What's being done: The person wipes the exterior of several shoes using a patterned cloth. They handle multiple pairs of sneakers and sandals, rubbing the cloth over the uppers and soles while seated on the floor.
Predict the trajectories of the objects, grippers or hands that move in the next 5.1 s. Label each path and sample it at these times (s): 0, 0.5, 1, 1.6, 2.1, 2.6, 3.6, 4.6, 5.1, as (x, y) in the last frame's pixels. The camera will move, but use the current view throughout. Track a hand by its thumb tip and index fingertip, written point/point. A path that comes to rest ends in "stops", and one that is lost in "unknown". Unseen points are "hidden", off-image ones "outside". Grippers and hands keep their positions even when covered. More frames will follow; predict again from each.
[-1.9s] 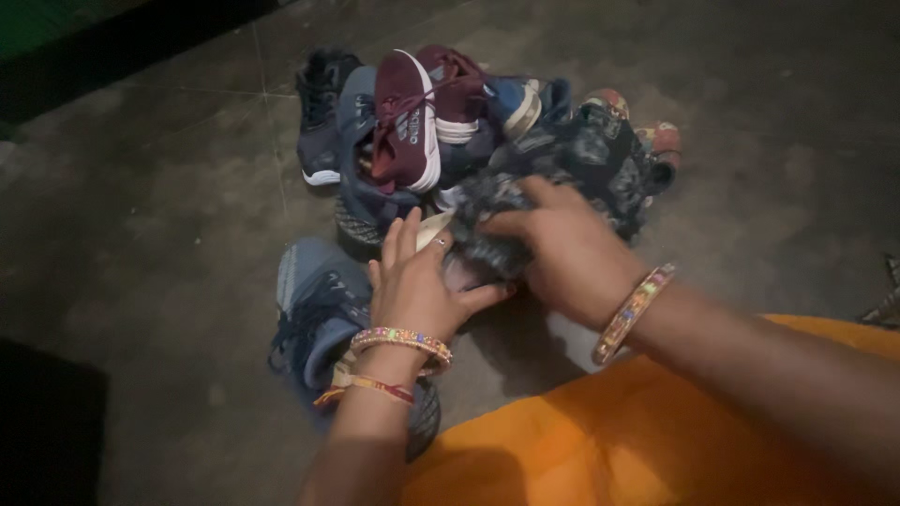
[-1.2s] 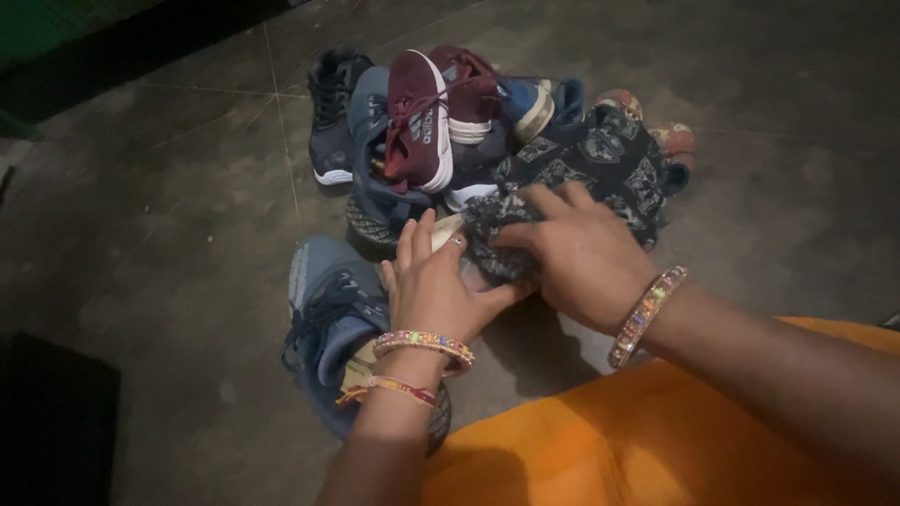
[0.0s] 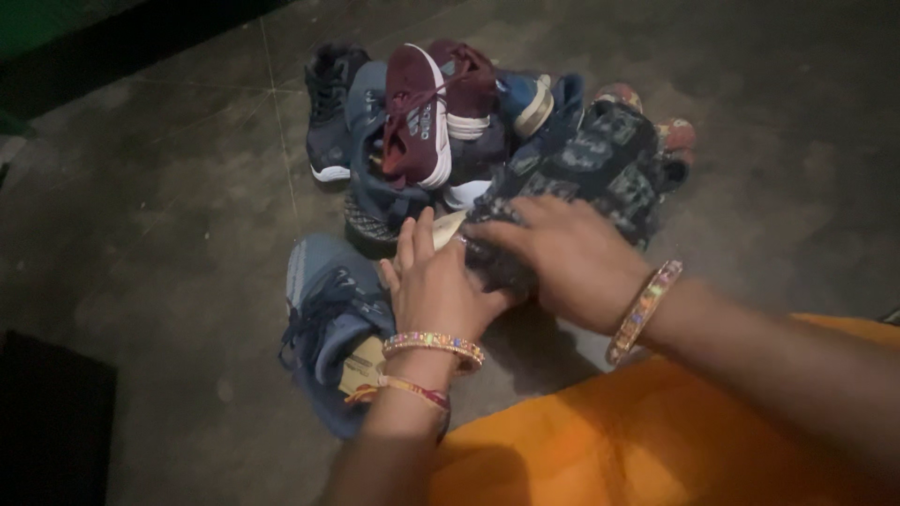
dark patterned cloth: (577, 180) (577, 170) (577, 169) (577, 165) (554, 193) (558, 175) (561, 182) (572, 171) (570, 180)
brown sneaker with cream sole: (471, 256) (488, 254) (494, 251) (499, 249) (491, 252) (473, 250) (468, 250) (491, 250) (491, 249)
left hand: (517, 295)/(462, 226) (524, 295)/(473, 210) stops
right hand: (544, 281)/(476, 228) (555, 246)/(522, 196) (578, 244)/(554, 181) (601, 199)/(581, 120) (584, 214)/(538, 165) (550, 246)/(508, 208) (541, 276)/(486, 230) (564, 233)/(538, 182) (572, 222)/(552, 167)

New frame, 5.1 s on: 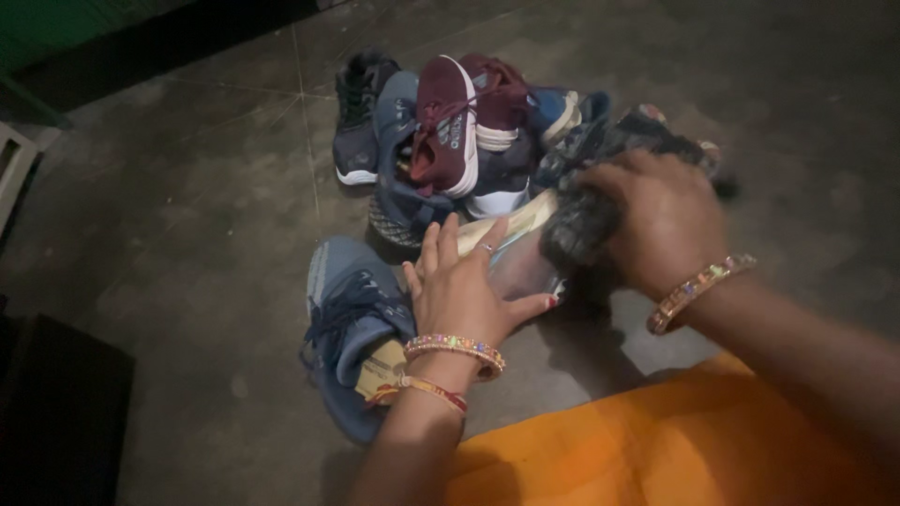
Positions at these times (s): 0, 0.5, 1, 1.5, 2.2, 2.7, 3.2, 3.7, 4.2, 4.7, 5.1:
dark patterned cloth: (602, 194) (583, 203) (594, 191) (602, 189) (591, 191) (594, 187) (598, 188) (592, 190) (602, 185) (600, 177) (597, 191)
brown sneaker with cream sole: (516, 259) (509, 260) (498, 265) (492, 260) (505, 260) (504, 260) (496, 262) (497, 262) (509, 258) (518, 244) (511, 250)
left hand: (549, 307)/(501, 214) (550, 308)/(502, 215) (544, 307)/(503, 212) (542, 308)/(503, 215) (546, 308)/(501, 212) (545, 309)/(504, 214) (540, 307)/(500, 210) (537, 309)/(503, 210) (545, 308)/(498, 214) (591, 296)/(522, 177) (557, 295)/(520, 187)
right hand: (600, 236)/(584, 180) (594, 257)/(563, 201) (581, 274)/(535, 231) (573, 283)/(524, 244) (582, 265)/(550, 222) (581, 255)/(538, 218) (557, 291)/(513, 251) (566, 284)/(526, 234) (585, 263)/(573, 196) (642, 194)/(635, 139) (599, 247)/(588, 190)

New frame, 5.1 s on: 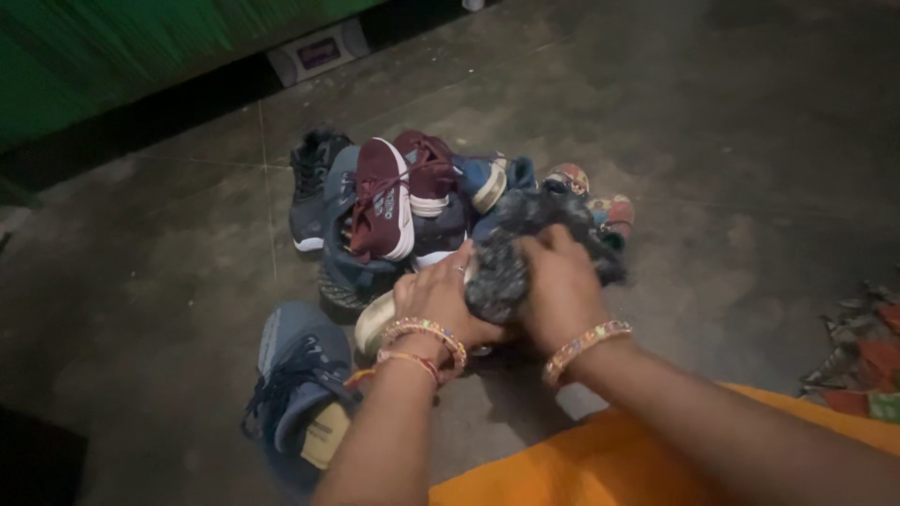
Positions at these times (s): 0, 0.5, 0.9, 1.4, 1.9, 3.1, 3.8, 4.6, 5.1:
dark patterned cloth: (523, 246) (540, 230) (516, 250) (527, 238) (520, 247) (524, 242) (520, 247) (537, 237) (531, 243)
left hand: (501, 342)/(462, 243) (513, 345)/(467, 243) (513, 344)/(459, 257) (509, 339)/(473, 263) (509, 346)/(462, 244) (506, 331)/(476, 257) (512, 348)/(469, 263) (512, 345)/(466, 241) (513, 345)/(465, 243)
right hand: (530, 296)/(515, 246) (564, 260)/(558, 214) (535, 289)/(511, 246) (506, 322)/(491, 275) (539, 303)/(514, 254) (506, 313)/(487, 275) (524, 301)/(497, 263) (563, 258)/(553, 217) (556, 261)/(544, 219)

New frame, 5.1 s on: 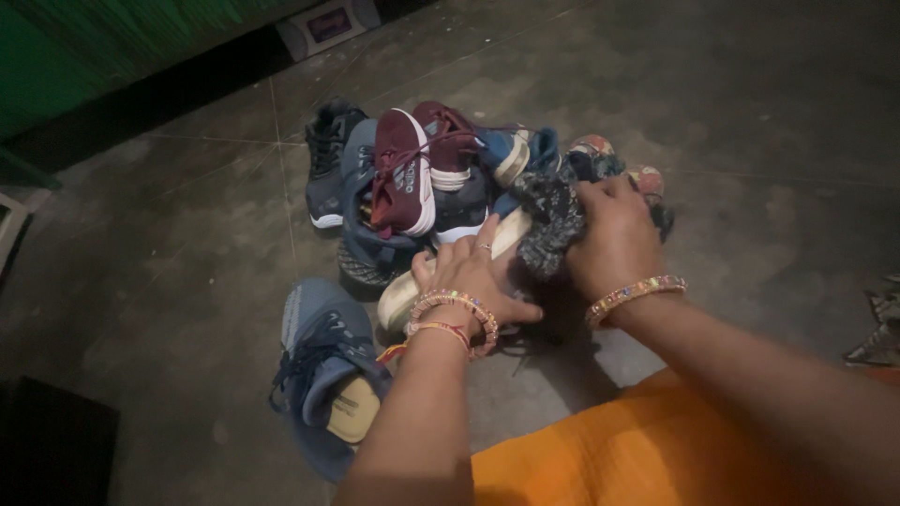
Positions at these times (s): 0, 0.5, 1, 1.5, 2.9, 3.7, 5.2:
dark patterned cloth: (557, 218) (554, 223) (555, 221) (549, 227) (607, 106) (599, 99) (625, 98)
brown sneaker with cream sole: (489, 274) (489, 276) (489, 276) (481, 278) (572, 240) (554, 222) (566, 221)
left hand: (537, 323)/(486, 218) (538, 324)/(488, 218) (538, 326)/(489, 217) (533, 322)/(488, 215) (553, 189)/(529, 103) (538, 30)/(550, 70) (564, 82)/(500, 75)
right hand: (583, 237)/(571, 192) (578, 244)/(567, 200) (583, 252)/(570, 207) (572, 263)/(554, 218) (594, 147)/(627, 93) (595, 141)/(597, 83) (636, 145)/(652, 73)

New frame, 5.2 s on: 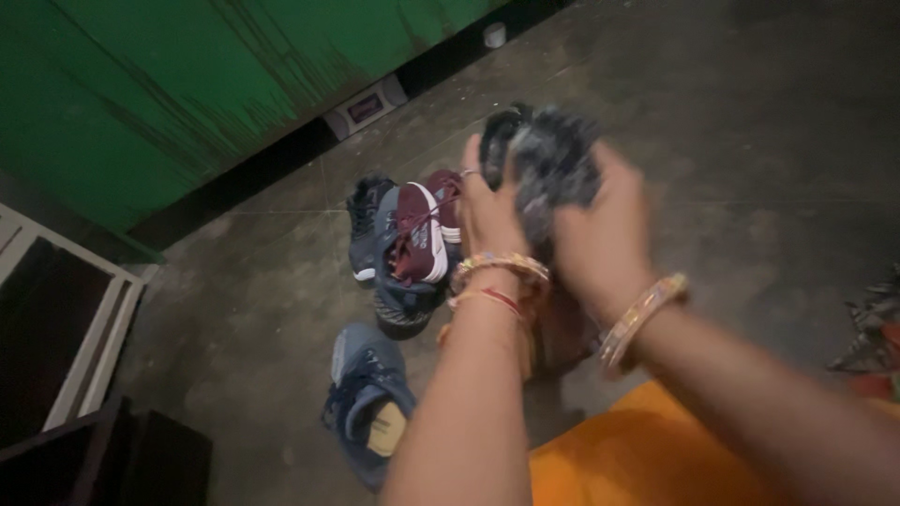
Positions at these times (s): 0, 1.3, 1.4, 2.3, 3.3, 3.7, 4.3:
dark patterned cloth: (554, 166) (588, 146) (572, 160) (546, 177) (545, 165) (537, 204) (529, 210)
brown sneaker with cream sole: (541, 260) (550, 260) (541, 257) (540, 270) (534, 271) (519, 280) (514, 283)
left hand: (520, 149)/(475, 143) (546, 167)/(497, 163) (529, 156)/(486, 157) (513, 178)/(475, 158) (512, 186)/(490, 173) (504, 153)/(487, 153) (509, 161)/(494, 160)
right hand: (567, 202)/(574, 144) (572, 181)/(562, 147) (562, 203)/(553, 155) (541, 161)/(528, 158) (551, 193)/(565, 142) (519, 268)/(540, 194) (527, 271)/(535, 195)

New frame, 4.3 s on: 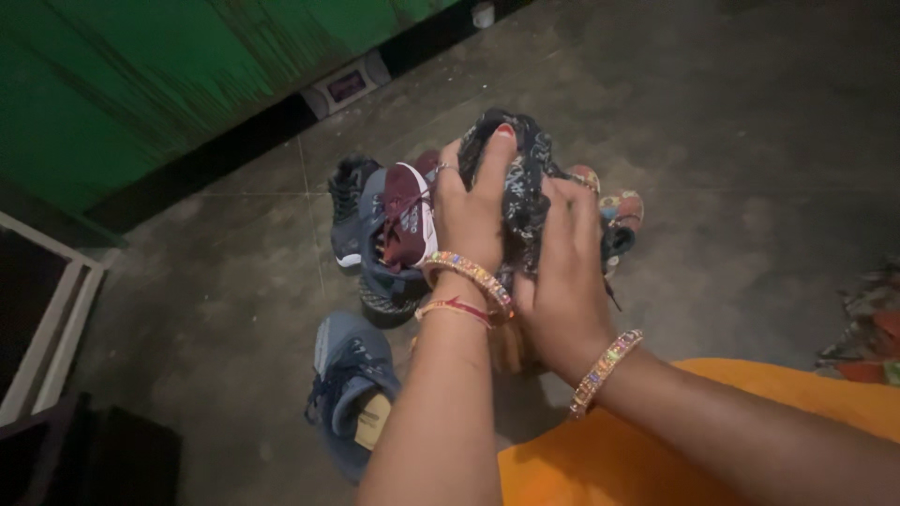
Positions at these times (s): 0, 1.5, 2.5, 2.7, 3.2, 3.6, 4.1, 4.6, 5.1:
dark patterned cloth: (527, 190) (546, 190) (519, 170) (540, 171) (522, 213) (491, 211) (507, 191) (512, 203) (505, 230)
brown sneaker with cream sole: (509, 267) (532, 278) (531, 281) (527, 276) (501, 292) (511, 294) (519, 284) (516, 284) (509, 294)
left hand: (505, 136)/(487, 136) (496, 143)/(488, 149) (470, 155)/(480, 156) (480, 159)/(488, 164) (445, 137)/(448, 164) (450, 136)/(448, 151) (462, 127)/(464, 141) (463, 134)/(464, 146) (461, 147)/(461, 162)
right hand: (524, 255)/(534, 173) (527, 178)/(531, 168) (526, 188)/(531, 137) (532, 174)/(525, 158) (507, 278)/(489, 225) (516, 247)/(489, 201) (523, 218)/(498, 171) (542, 236)/(513, 176) (529, 257)/(507, 202)

